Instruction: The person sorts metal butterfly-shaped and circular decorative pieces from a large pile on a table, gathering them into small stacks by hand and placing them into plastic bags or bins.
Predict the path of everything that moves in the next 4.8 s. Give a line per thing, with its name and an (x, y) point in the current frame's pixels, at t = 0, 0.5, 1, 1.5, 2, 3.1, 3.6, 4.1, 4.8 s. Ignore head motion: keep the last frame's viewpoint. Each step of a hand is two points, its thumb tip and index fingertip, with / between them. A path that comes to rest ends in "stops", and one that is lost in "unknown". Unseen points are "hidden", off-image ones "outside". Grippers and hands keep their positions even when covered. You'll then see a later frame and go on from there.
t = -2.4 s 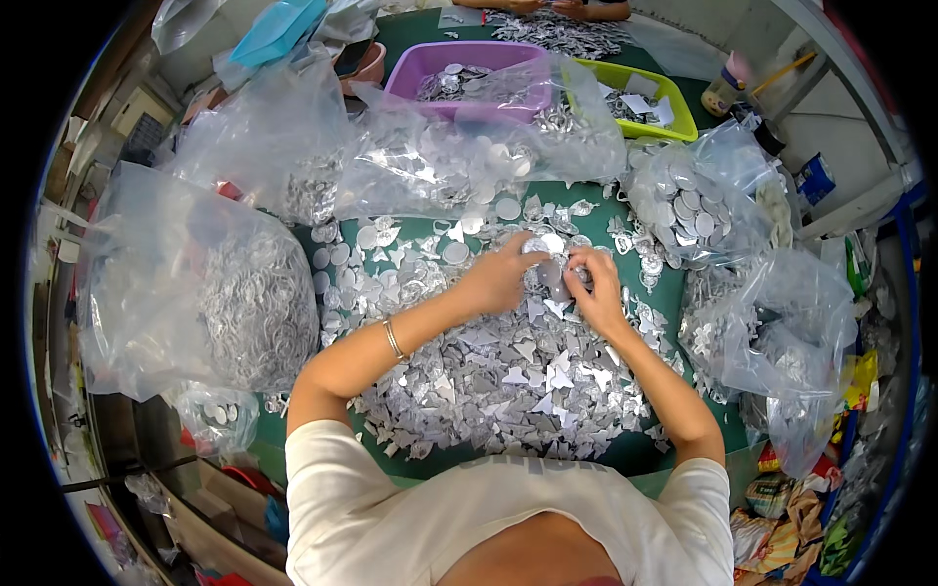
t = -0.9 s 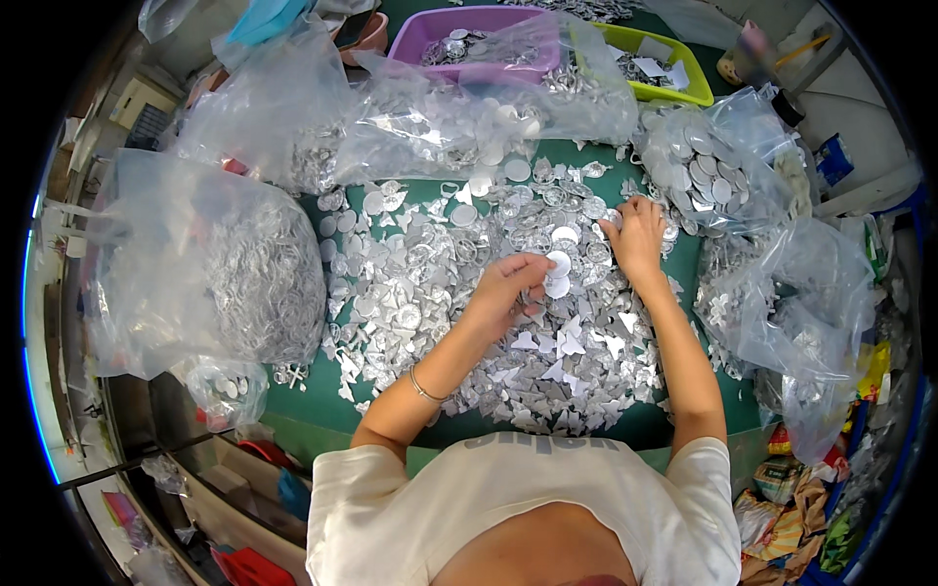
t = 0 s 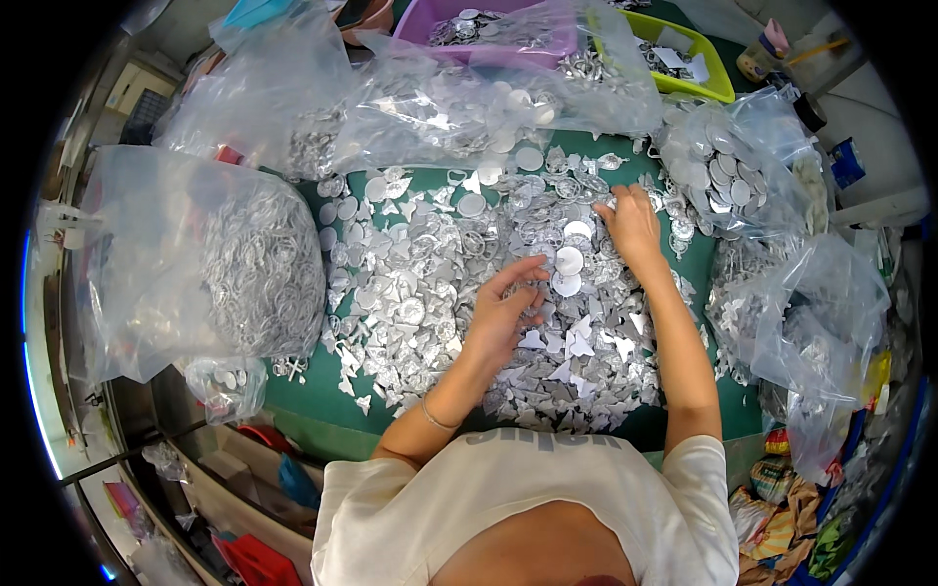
shiny silver disc: (577, 233) (577, 233) (577, 233) (577, 233) (577, 233) (577, 233) (581, 232) (613, 225) hidden
round openwork metal ornament: hidden hidden hidden (524, 259) (522, 283) (528, 281) (522, 280) stops
left hand: (535, 292)/(542, 262) (538, 288)/(554, 264) (543, 273)/(544, 242) (545, 265)/(540, 235) (537, 248)/(544, 254) (544, 250)/(555, 250) (536, 249)/(544, 248) stops
right hand: (600, 204)/(615, 191) (623, 205)/(626, 195) (600, 223)/(612, 219) (623, 231)/(625, 215) (625, 211)/(617, 220) (561, 96)/(550, 109) (578, 233)/(599, 222) (627, 212)/(626, 208) (572, 273)/(578, 244)

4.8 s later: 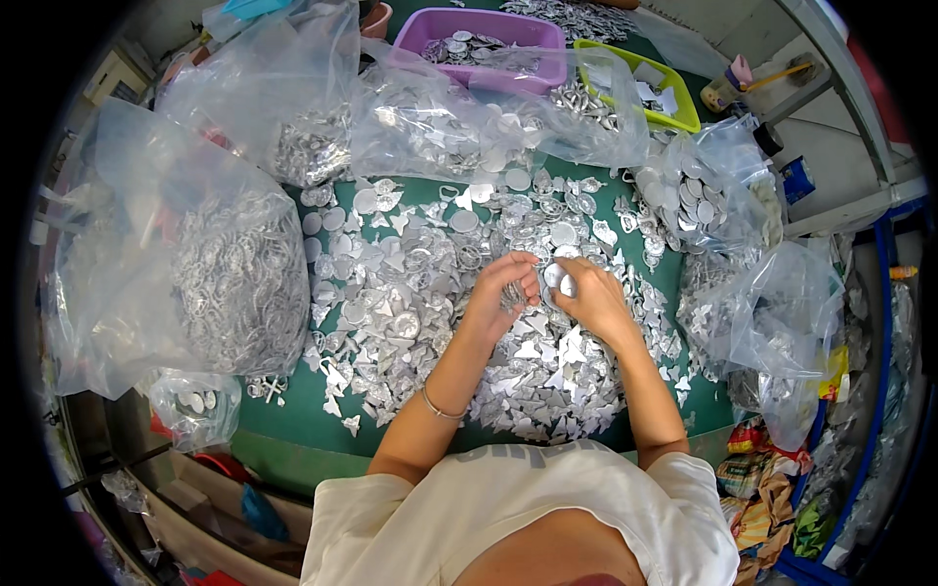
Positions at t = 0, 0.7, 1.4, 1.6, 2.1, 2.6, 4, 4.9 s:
stack of round metal discs: hidden (615, 258) (616, 246) (610, 258) (594, 293) (611, 283) (619, 278) (586, 301)
right hand: (559, 287)/(564, 260) (596, 252)/(605, 244) (587, 241)/(591, 242) (561, 257)/(579, 253) (565, 307)/(568, 285) (611, 277)/(617, 277) (601, 272)/(613, 276) (579, 300)/(583, 285)

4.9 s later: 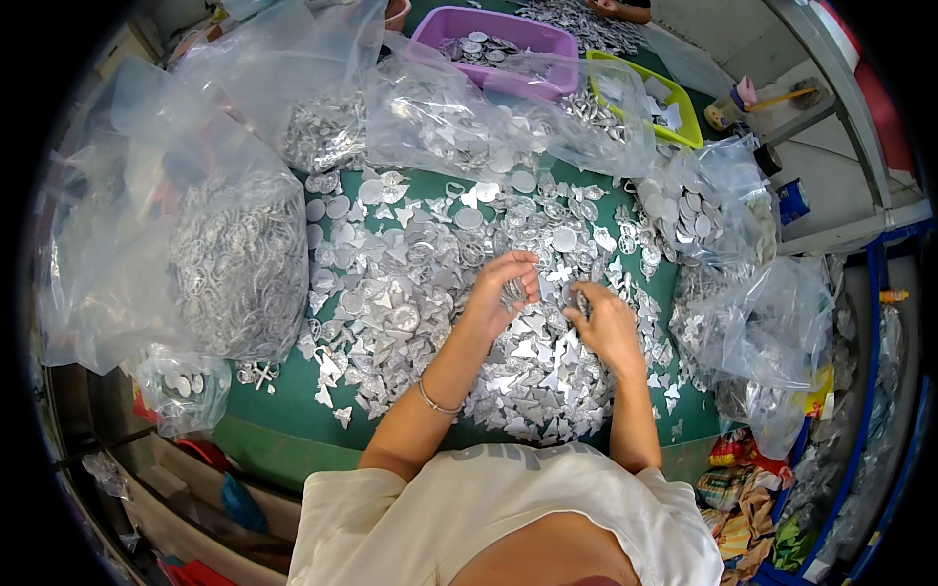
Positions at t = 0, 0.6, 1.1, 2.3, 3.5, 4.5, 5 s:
stack of round metal discs: (583, 303) (585, 295) (645, 278) (558, 324) (184, 337) stops
left hand: (529, 264)/(533, 260) (528, 262)/(532, 258) (525, 263)/(530, 256) (563, 351)/(564, 327) (151, 352)/(158, 333) (297, 365)/(299, 359) (210, 349)/(197, 350)
right hand: (576, 302)/(581, 288) (579, 301)/(586, 284) (658, 266)/(651, 250) (560, 385)/(570, 333) (536, 409)/(527, 405) (600, 399)/(593, 390) (589, 384)/(583, 374)

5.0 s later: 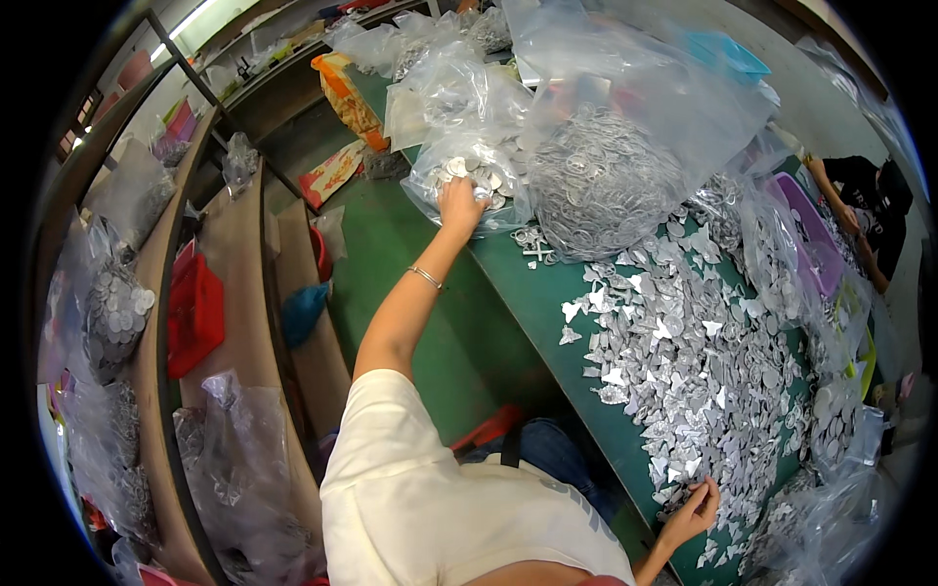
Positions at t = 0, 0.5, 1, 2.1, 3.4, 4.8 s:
left hand: (485, 201)/(474, 190) (471, 204)/(469, 186) (551, 87)/(566, 81) (695, 19)/(725, 6) (751, 358)/(751, 339) (699, 383)/(716, 374)
right hand: (704, 487)/(705, 478) (704, 484)/(705, 474) (701, 487)/(702, 477) (691, 489)/(692, 481) (763, 366)/(780, 355) (756, 405)/(761, 401)

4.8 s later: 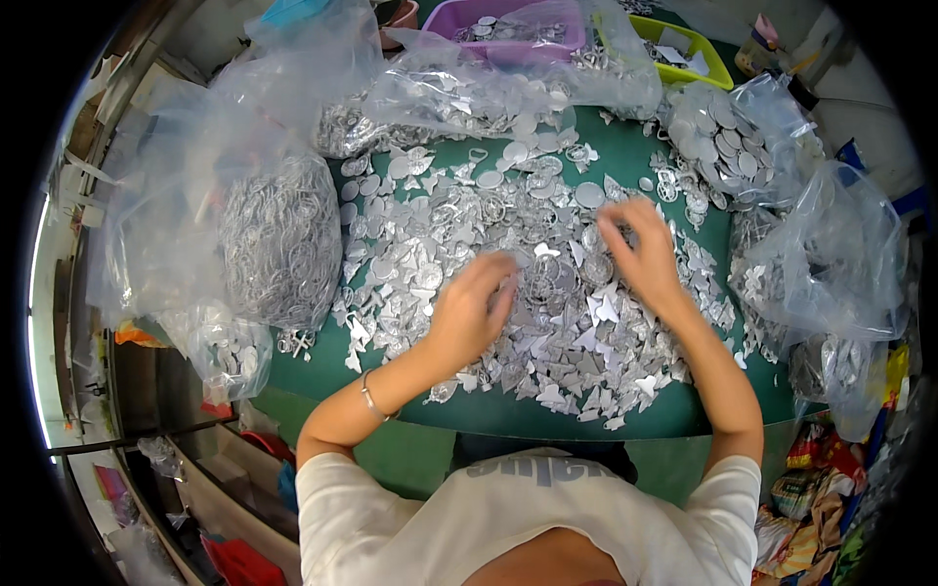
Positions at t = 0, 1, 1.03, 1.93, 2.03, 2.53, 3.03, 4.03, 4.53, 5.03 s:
bunch of filigree metal pieces: hidden hidden hidden hidden hidden (561, 299) (539, 270) hidden hidden (493, 275)
handful of silver discs: hidden (647, 252) (638, 255) (656, 283) (663, 286) (658, 306) (692, 292) (608, 241) (640, 240) (584, 216)
left hand: (511, 291)/(517, 267) (558, 300)/(570, 266) (562, 302)/(576, 268) (561, 352)/(574, 332) (564, 336)/(574, 310) (565, 304)/(580, 281) (532, 269)/(539, 243) (559, 285)/(560, 263) (567, 286)/(575, 262) (487, 242)/(498, 241)
right hand: (599, 237)/(604, 226) (642, 251)/(635, 236) (633, 255)/(627, 237) (658, 280)/(659, 262) (664, 286)/(668, 276) (651, 328)/(658, 300) (674, 294)/(674, 281) (598, 249)/(604, 220) (633, 210)/(624, 209) (586, 216)/(587, 214)

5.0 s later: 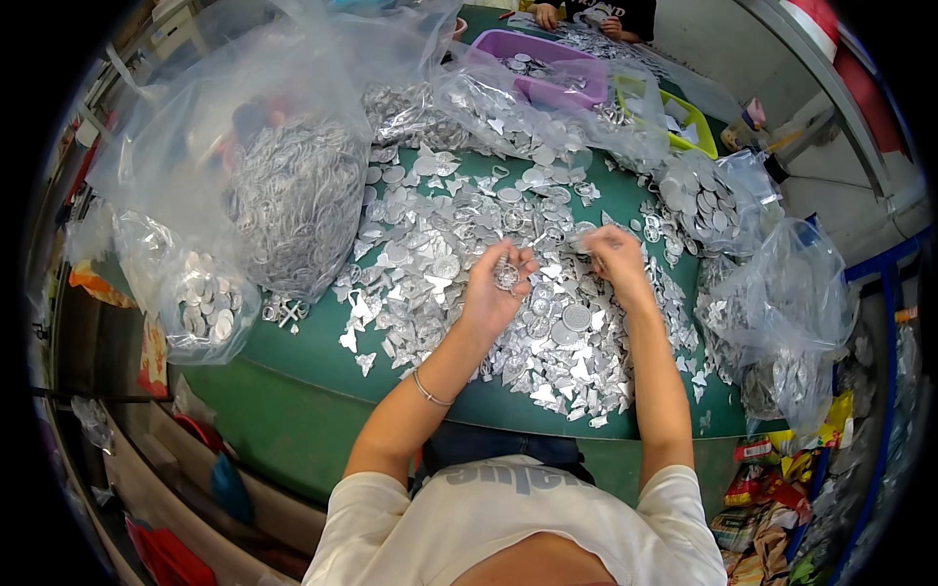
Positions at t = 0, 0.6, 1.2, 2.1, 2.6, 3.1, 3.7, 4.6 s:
bunch of filigree metal pieces: (507, 275) (513, 275) (512, 272) (526, 283) (523, 276) (527, 282) (533, 289) (537, 287)
handful of silver discs: (588, 240) (605, 222) (565, 229) (579, 208) hidden hidden hidden hidden
left hand: (508, 245)/(518, 246) (514, 244)/(530, 245) (507, 237)/(526, 241) (517, 240)/(550, 248) (511, 238)/(538, 241) (507, 238)/(541, 250) (532, 252)/(549, 256) (534, 252)/(552, 252)
right hand: (590, 240)/(590, 239) (587, 224)/(601, 218) (557, 233)/(569, 229) (573, 189)/(572, 191) (539, 235)/(542, 205) (547, 238)/(542, 214) (553, 191)/(554, 172) (601, 190)/(595, 204)

